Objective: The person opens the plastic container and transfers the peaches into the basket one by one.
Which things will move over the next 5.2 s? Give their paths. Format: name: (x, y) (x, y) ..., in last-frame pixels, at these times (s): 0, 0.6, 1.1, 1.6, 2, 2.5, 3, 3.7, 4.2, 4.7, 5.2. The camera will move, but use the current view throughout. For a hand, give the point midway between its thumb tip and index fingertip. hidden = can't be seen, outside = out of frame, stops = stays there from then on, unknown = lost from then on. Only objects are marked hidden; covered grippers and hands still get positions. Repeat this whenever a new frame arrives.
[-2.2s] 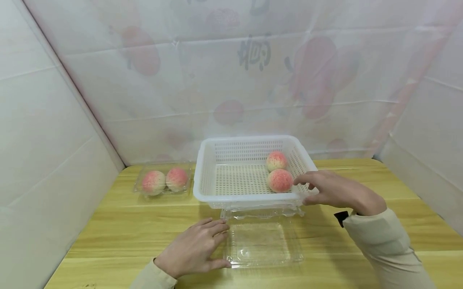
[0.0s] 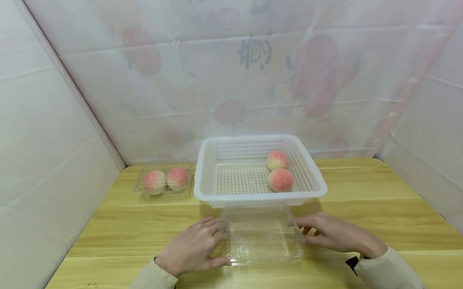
clear plastic clamshell container: (262, 234) (264, 236) (278, 240) (307, 238) (335, 231) (372, 223) (363, 197) (362, 194) stops
left hand: (235, 252) (238, 252) (230, 247) (220, 241) (217, 239) (215, 240) (213, 240) (213, 240) (210, 235) (205, 229) (200, 221)
right hand: (301, 235) (299, 239) (312, 240) (340, 237) (371, 234) (412, 227) (407, 201) (400, 187) (394, 175) (374, 165) (350, 163)

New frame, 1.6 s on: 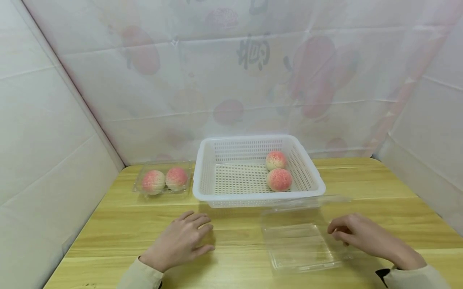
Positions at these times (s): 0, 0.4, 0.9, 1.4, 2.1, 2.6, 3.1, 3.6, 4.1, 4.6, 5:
clear plastic clamshell container: (305, 237) (333, 230) (369, 222) (360, 197) stops
left hand: (219, 240) (216, 239) (214, 239) (212, 240) (212, 239) (209, 235) (204, 229) (199, 221) (192, 215) (186, 212) unknown
right hand: (338, 237) (369, 233) (408, 226) (404, 200) (397, 186) (391, 175) (372, 165) (348, 163) (330, 163) (311, 166) unknown

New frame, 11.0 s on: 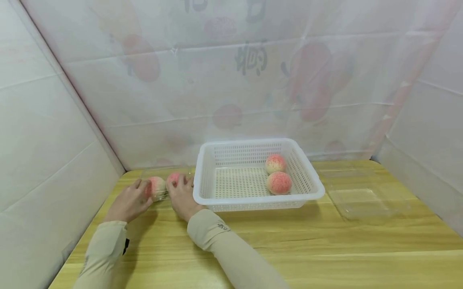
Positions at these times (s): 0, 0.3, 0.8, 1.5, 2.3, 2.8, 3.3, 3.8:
left hand: (155, 191) (155, 192) (154, 190) (153, 189) (153, 187) (152, 189) (149, 190) (144, 177)
right hand: (178, 189) (178, 187) (178, 185) (176, 186) (177, 188) (177, 186) (178, 184) (172, 176)

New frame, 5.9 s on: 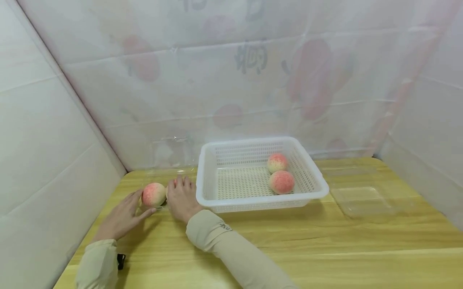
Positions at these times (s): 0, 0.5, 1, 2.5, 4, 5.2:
pink and yellow peach: (176, 191) (176, 190) (176, 191) (177, 185) (172, 176) (180, 163)
right hand: (176, 191) (175, 192) (176, 192) (176, 188) (176, 179) (184, 166)

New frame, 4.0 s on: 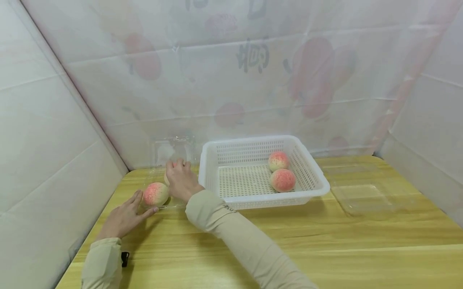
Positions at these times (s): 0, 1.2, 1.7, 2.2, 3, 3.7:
pink and yellow peach: (174, 175) (182, 162) (186, 156) (193, 150) (204, 147) (214, 148)
right hand: (178, 177) (186, 164) (189, 156) (195, 152) (206, 147) (216, 146)

